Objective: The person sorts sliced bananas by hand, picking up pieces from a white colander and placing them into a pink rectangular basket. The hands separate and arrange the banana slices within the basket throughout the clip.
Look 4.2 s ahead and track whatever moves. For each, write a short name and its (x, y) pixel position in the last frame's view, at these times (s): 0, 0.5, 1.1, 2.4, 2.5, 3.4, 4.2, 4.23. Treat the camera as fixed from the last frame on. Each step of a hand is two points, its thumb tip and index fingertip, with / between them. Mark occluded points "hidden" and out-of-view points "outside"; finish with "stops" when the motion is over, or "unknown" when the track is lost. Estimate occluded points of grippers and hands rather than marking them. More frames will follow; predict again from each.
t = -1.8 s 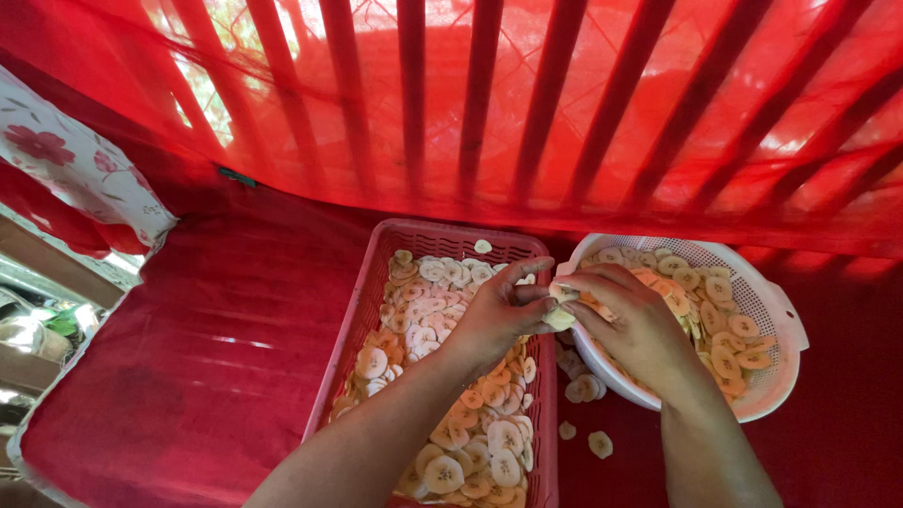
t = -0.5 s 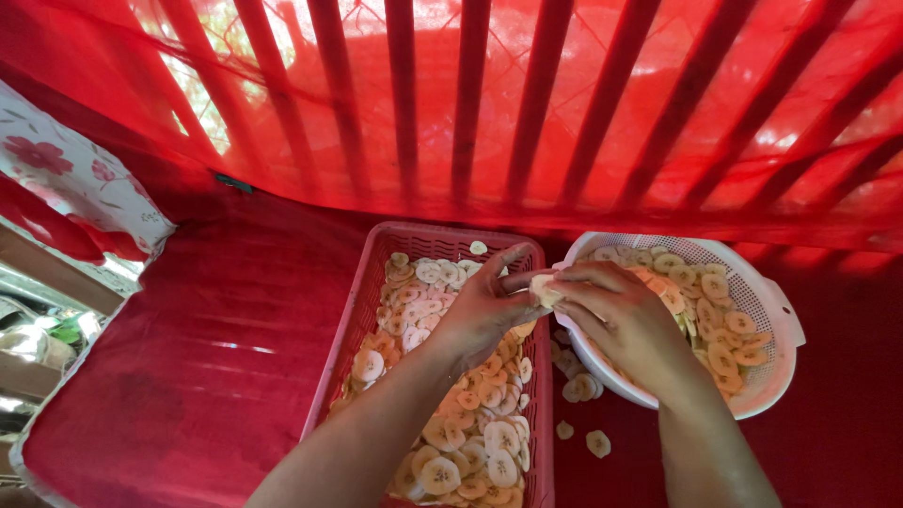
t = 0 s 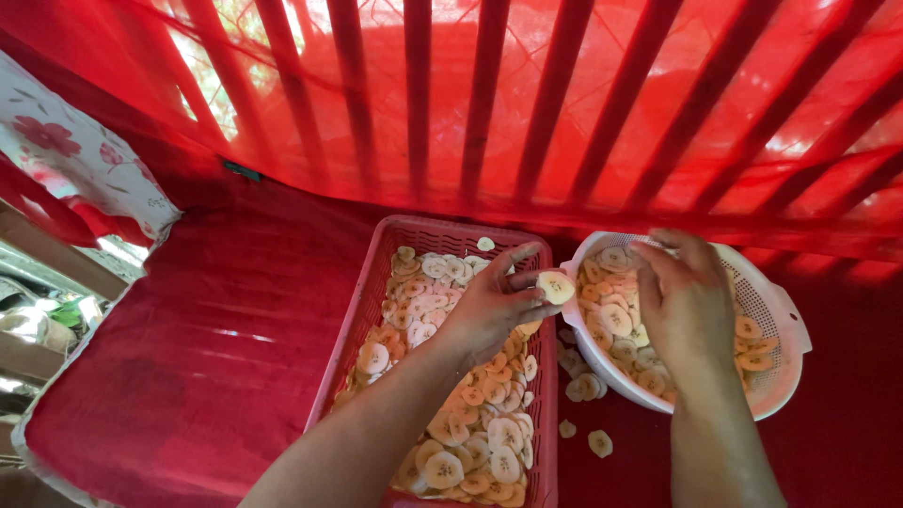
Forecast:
small stack of banana slices: hidden hidden hidden (529, 290) (525, 287) (544, 277) (541, 263) (543, 264)
left hand: (538, 294)/(536, 251) (540, 294)/(537, 247) (548, 301)/(547, 253) (526, 329)/(539, 295) (524, 319)/(536, 297) (523, 266)/(547, 261) (526, 267)/(538, 260) (528, 268)/(540, 260)
right hand: (640, 262)/(638, 241) (580, 299)/(564, 272) (575, 299)/(572, 278) (655, 259)/(661, 245) (636, 267)/(636, 249) (569, 302)/(573, 285) (617, 272)/(631, 246) (631, 269)/(646, 243)

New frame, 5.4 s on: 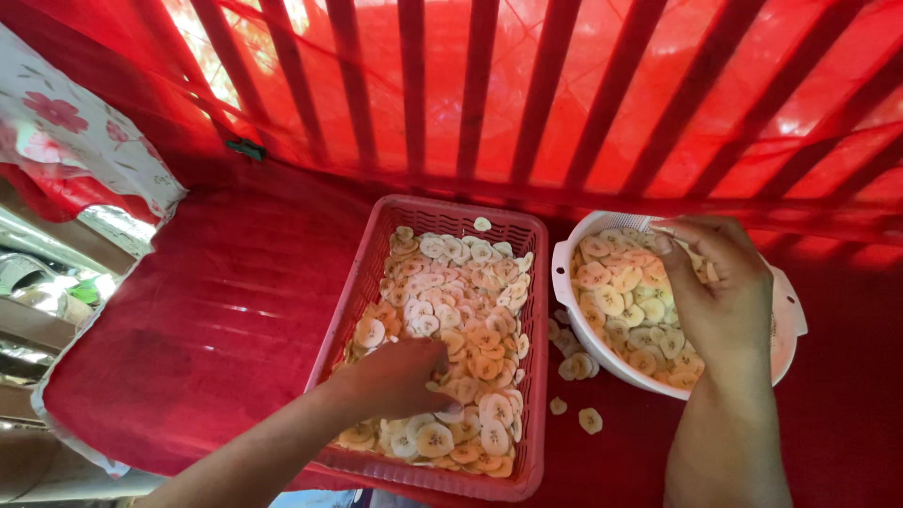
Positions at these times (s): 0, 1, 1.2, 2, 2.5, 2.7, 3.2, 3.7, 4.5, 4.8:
bunch of banana slices: (443, 391) (490, 253) (520, 245) (505, 244) (511, 246) (524, 266) (530, 268) (532, 275) (513, 244) (513, 242)
left hand: (451, 412)/(437, 369) (485, 244)/(495, 238) (514, 240)/(516, 233) (497, 254)/(504, 235) (498, 260)/(507, 228) (514, 273)/(525, 246) (514, 277)/(534, 245) (526, 287)/(542, 251) (494, 242)/(514, 231) (495, 244)/(516, 232)
right hand: (659, 243)/(662, 225) (540, 304)/(534, 273) (534, 287)/(531, 254) (516, 299)/(514, 266) (663, 240)/(658, 217) (560, 281)/(548, 249) (588, 248)/(577, 227) (551, 266)/(550, 243) (517, 292)/(520, 256) (523, 284)/(516, 256)

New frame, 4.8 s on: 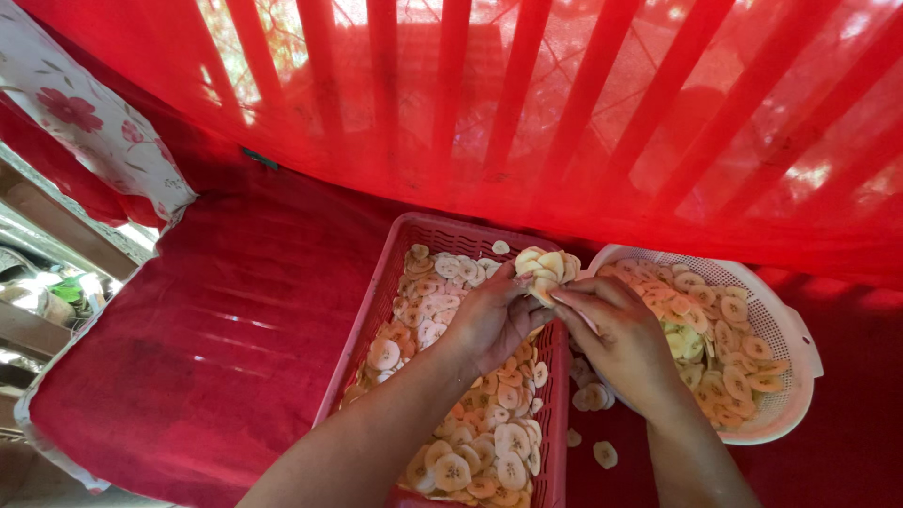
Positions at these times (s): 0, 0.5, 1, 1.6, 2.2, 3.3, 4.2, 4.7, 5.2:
bunch of banana slices: (546, 272) (550, 279) (550, 281) (552, 283) (554, 291) (551, 287) stops
left hand: (525, 272)/(546, 261) (531, 284)/(549, 261) (532, 281)/(554, 264) (535, 287)/(556, 264) (534, 283)/(555, 271) (540, 286)/(549, 266) (550, 298)/(556, 275) (556, 299)/(554, 273) (562, 301)/(554, 273)
right hand: (558, 316)/(552, 288) (637, 282)/(642, 261) (564, 311)/(566, 288) (568, 329)/(555, 296) (620, 290)/(633, 274) (640, 284)/(644, 256) (611, 291)/(606, 268) (591, 299)/(589, 280) (591, 306)/(591, 280)

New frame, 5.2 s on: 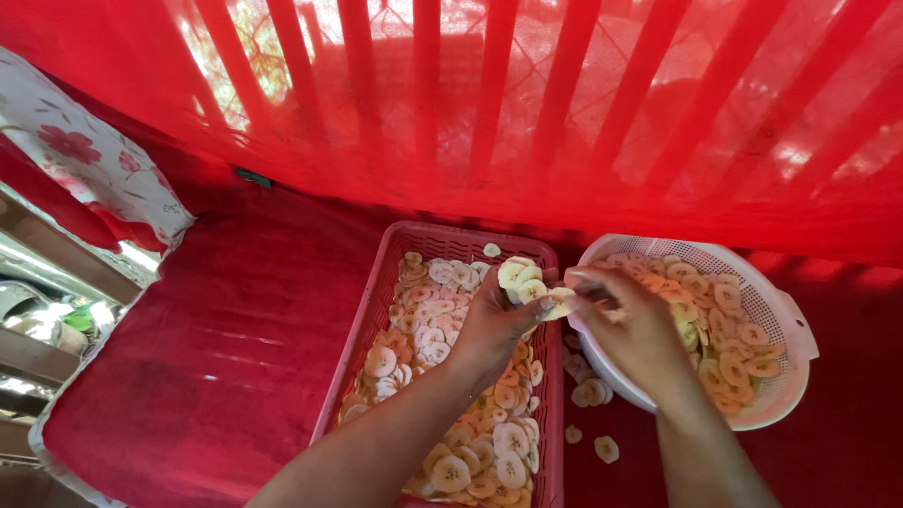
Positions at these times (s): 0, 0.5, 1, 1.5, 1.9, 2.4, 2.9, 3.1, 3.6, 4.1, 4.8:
left hand: (547, 297)/(538, 271) (541, 296)/(534, 270) (545, 295)/(537, 270) (519, 281)/(539, 269) (534, 289)/(541, 273) (526, 285)/(524, 269) (513, 279)/(527, 270) (529, 288)/(536, 275) (539, 294)/(550, 280) (546, 298)/(551, 287) (550, 303)/(550, 292)
right hand: (575, 300)/(574, 275) (621, 282)/(623, 264) (623, 278)/(622, 266) (557, 312)/(557, 294) (590, 294)/(596, 269) (660, 282)/(670, 266) (675, 316)/(667, 300) (697, 300)/(703, 279) (568, 311)/(561, 288) (645, 290)/(640, 264) (660, 288)/(658, 270)

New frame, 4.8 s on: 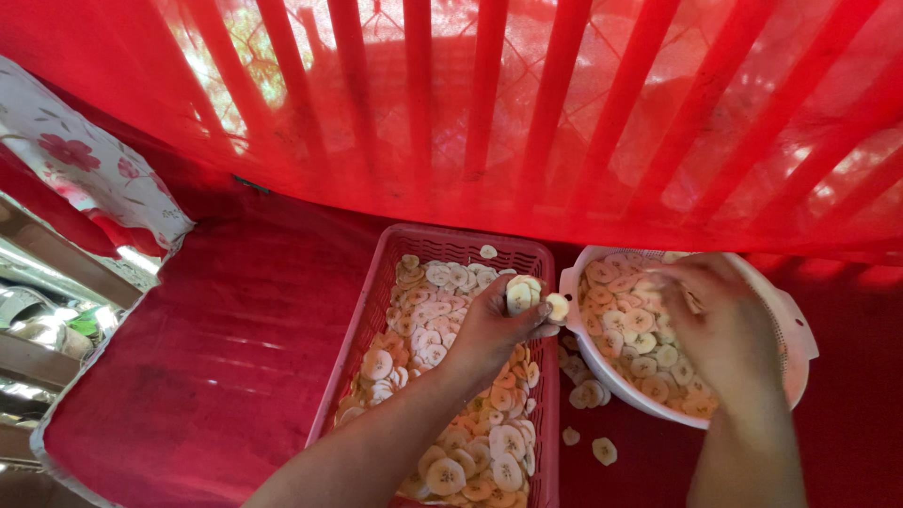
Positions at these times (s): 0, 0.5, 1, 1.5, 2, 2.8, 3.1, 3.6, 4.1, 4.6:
bunch of banana slices: (531, 298) (531, 296) (541, 293) (543, 292) (544, 289) (548, 296) (554, 298) (549, 293) (550, 288) (538, 284)
left hand: (543, 304)/(543, 293) (533, 293)/(552, 290) (530, 290)/(556, 280) (527, 292)/(553, 278) (528, 297)/(549, 282) (532, 298)/(548, 285) (549, 312)/(554, 292) (534, 299)/(544, 284) (535, 317)/(552, 276) (525, 289)/(538, 270)
right hand: (653, 288)/(651, 271) (593, 304)/(588, 288) (538, 331)/(546, 286) (630, 273)/(624, 251) (550, 317)/(546, 294) (578, 308)/(586, 278) (553, 310)/(565, 277) (628, 283)/(628, 265) (551, 308)/(551, 284) (641, 277)/(640, 254)

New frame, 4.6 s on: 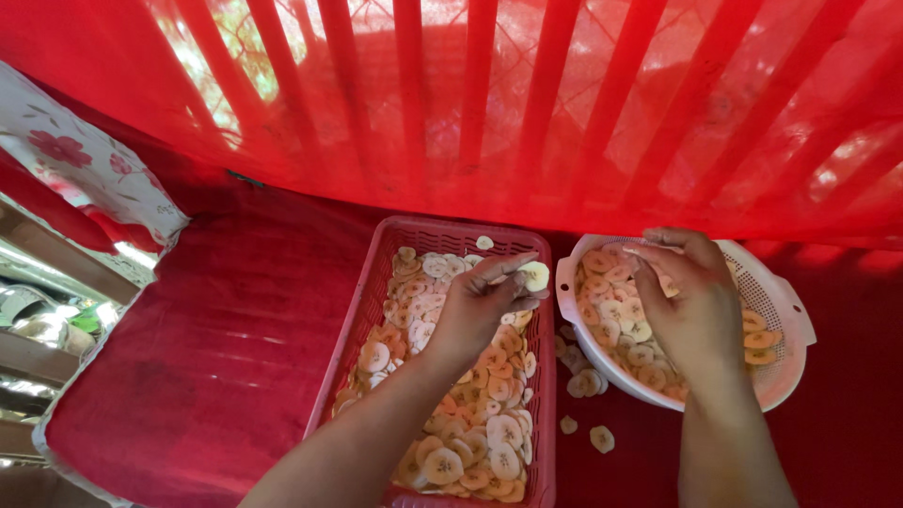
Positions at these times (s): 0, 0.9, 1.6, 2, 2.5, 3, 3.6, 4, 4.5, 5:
bunch of banana slices: hidden (437, 452) (448, 443) (442, 394) (551, 303) (551, 295) (558, 296) (546, 287) (554, 290) (568, 321)
left hand: (520, 280)/(533, 262) (436, 470)/(448, 421) (427, 492)/(447, 450) (446, 394)/(451, 388) (552, 292)/(567, 283) (538, 269)/(565, 269) (541, 301)/(559, 262) (538, 299)/(553, 262) (539, 307)/(555, 259) (545, 330)/(575, 285)
right hand: (636, 267)/(635, 244) (697, 255)/(700, 244) (666, 263)/(666, 245) (639, 275)/(635, 254) (591, 280)/(586, 252) (621, 277)/(618, 255) (584, 283)/(576, 258) (559, 315)/(549, 286) (625, 254)/(623, 236) (578, 291)/(575, 272)

